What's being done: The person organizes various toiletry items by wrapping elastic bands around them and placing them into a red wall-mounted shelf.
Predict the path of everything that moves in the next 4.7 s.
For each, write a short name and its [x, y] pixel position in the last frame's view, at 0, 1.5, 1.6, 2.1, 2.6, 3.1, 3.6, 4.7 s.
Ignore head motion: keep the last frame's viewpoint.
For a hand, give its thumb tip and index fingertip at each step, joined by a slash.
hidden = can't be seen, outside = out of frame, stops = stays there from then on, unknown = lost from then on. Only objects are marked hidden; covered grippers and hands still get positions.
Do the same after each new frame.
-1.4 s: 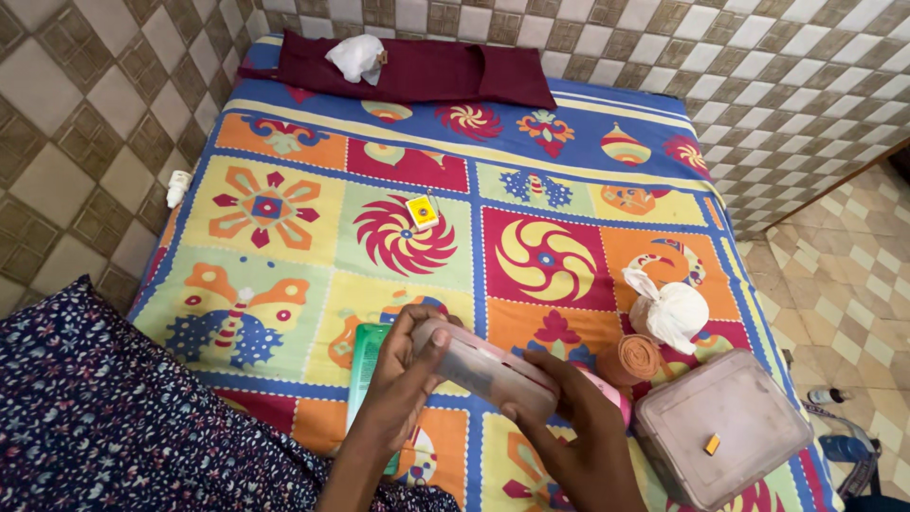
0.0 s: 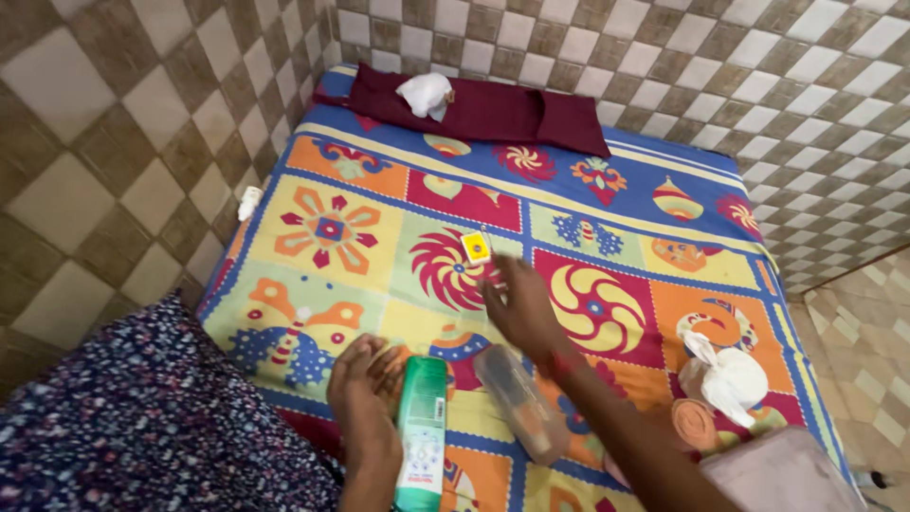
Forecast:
small clear plastic case: [520, 402] [520, 402] [520, 402] [520, 402] [496, 350] [495, 358] stops
green and white powder bottle: [422, 434] [422, 434] [422, 434] [430, 387] [424, 340] [444, 324] [425, 304] [384, 294]
small white bottle: [249, 203] [271, 267] [342, 303] [495, 399] [484, 395] stops
pink bottle: [641, 428] [641, 428] [641, 428] [641, 428] [641, 428] [641, 428] [581, 386] [478, 282]
large translucent plastic box: [782, 476] [782, 476] [782, 476] [782, 476] [782, 476] [782, 476] [782, 476] [743, 455]
left hand: [362, 349]/[368, 339] [353, 350]/[359, 341] [356, 337]/[366, 331] [456, 386]/[399, 314] [406, 304]/[436, 305] [443, 350]/[427, 320] [432, 343]/[413, 320] [408, 368]/[386, 347]
right hand: [484, 285]/[494, 262] [278, 274]/[277, 253] [353, 313]/[346, 291] [498, 413]/[498, 390] [496, 389]/[502, 330] [489, 334]/[477, 304] [579, 419]/[597, 374] [815, 505]/[818, 441]

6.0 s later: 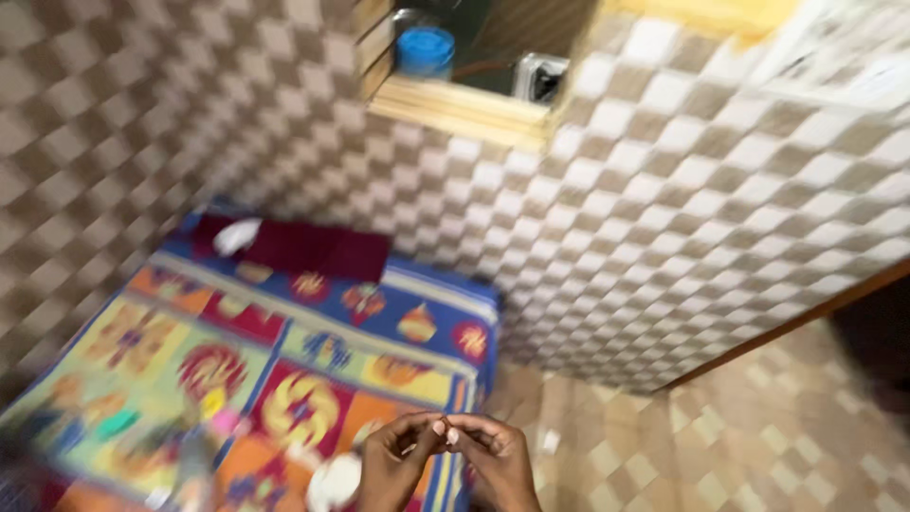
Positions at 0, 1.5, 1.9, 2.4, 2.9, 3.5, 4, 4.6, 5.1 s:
jar wrapped in white plastic: [336, 482] [336, 482] [336, 482] [336, 482] [336, 482] [336, 482] [313, 479] [324, 420] [311, 279]
small orange blade packet: [448, 431] outside outside outside [425, 263] [325, 403] hidden hidden hidden
left hand: [439, 427]/[443, 420] outside outside outside [426, 270]/[427, 275] [321, 402]/[318, 403] [341, 480]/[289, 492] [344, 401]/[285, 416] [329, 269]/[281, 282]
right hand: [453, 433]/[447, 417] outside outside outside [452, 250]/[436, 247] [349, 384]/[328, 381] [367, 431]/[341, 429] [357, 419]/[322, 412] [345, 299]/[312, 276]

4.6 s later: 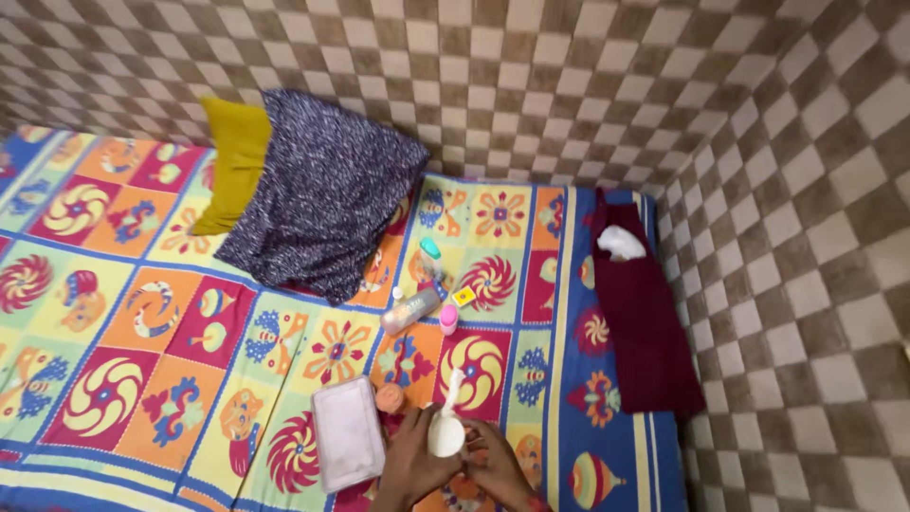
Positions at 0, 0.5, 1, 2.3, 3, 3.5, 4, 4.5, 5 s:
jar wrapped in white plastic: [446, 434] [560, 383] [591, 397] outside outside outside outside stops
left hand: [457, 454]/[435, 402] [575, 402]/[544, 355] [594, 416]/[576, 372] outside outside outside [772, 53]/[778, 29] [516, 310]/[511, 290] [436, 295]/[436, 278]
right hand: [459, 465]/[461, 424] [558, 426]/[577, 375] [588, 425]/[610, 385] outside outside outside outside [539, 285]/[512, 277] [465, 333]/[464, 311]

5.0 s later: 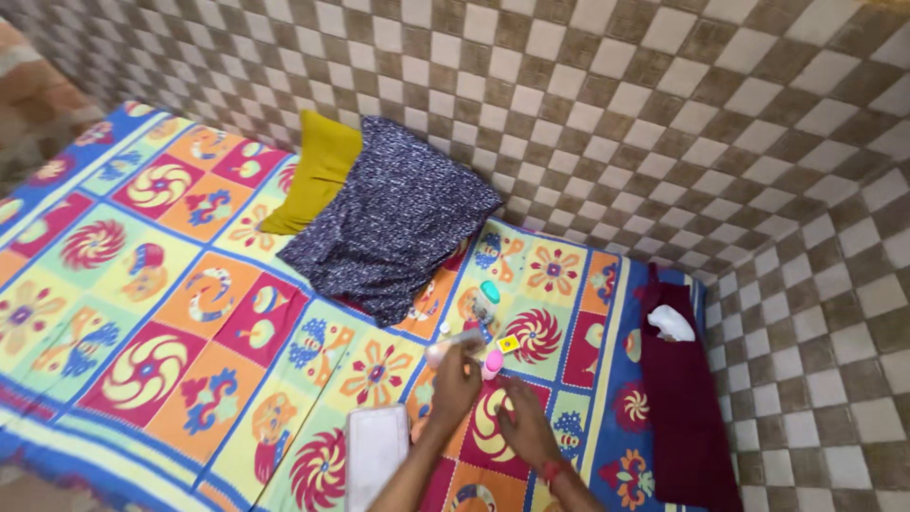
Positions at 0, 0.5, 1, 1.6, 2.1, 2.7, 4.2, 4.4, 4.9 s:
green and white powder bottle: [486, 303] [483, 308] [472, 292] [577, 290] outside outside outside outside outside
left hand: [474, 362]/[476, 343] [470, 324]/[469, 286] [458, 297]/[469, 277] [562, 295]/[574, 273] outside outside outside outside outside
right hand: [499, 407]/[500, 383] [476, 357]/[476, 317] [479, 330]/[471, 298] [590, 299]/[587, 286] outside outside outside outside outside

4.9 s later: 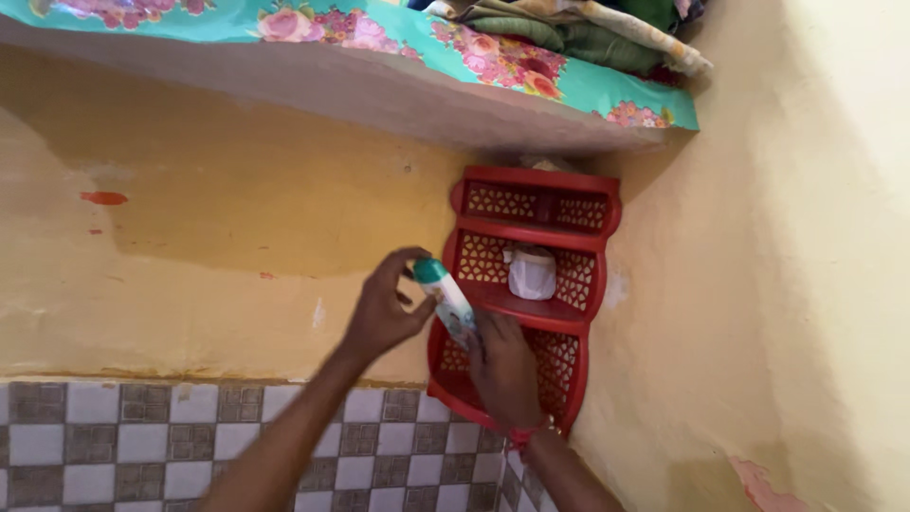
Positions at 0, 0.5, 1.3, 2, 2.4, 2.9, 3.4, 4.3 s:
green and white powder bottle: [448, 302] [527, 203] [584, 229] [579, 274] stops
left hand: [440, 297]/[430, 252] [495, 216]/[511, 181] [567, 260]/[583, 225] [461, 386]/[466, 347] outside outside outside outside
right hand: [477, 334]/[475, 309] [559, 224]/[562, 201] [608, 244]/[595, 219] [568, 339]/[570, 320] outside outside outside outside

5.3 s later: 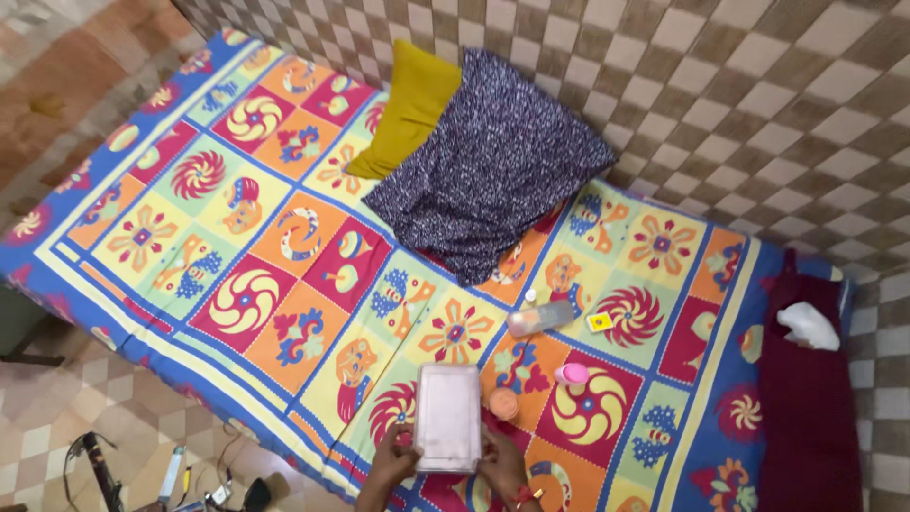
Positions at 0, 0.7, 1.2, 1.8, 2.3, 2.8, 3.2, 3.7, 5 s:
pink bottle: [572, 374] [572, 374] [572, 374] [572, 374] [572, 374] [572, 374] [572, 374] [572, 374] [543, 371]
large translucent plastic box: [448, 417] [707, 291] outside outside outside outside outside hidden hidden
tan elastic bandage roll: [503, 404] [503, 404] [503, 404] [503, 404] [503, 404] [503, 404] [503, 404] [503, 404] [520, 345]
left hand: [427, 446]/[417, 421] [674, 338]/[645, 271] outside outside outside outside [782, 277]/[800, 271] [474, 361]/[482, 348] [535, 371]/[535, 350]
right hand: [474, 461]/[475, 418] [741, 363]/[752, 318] outside outside outside outside [792, 381]/[801, 336] [567, 403]/[562, 375] [555, 378]/[550, 370]

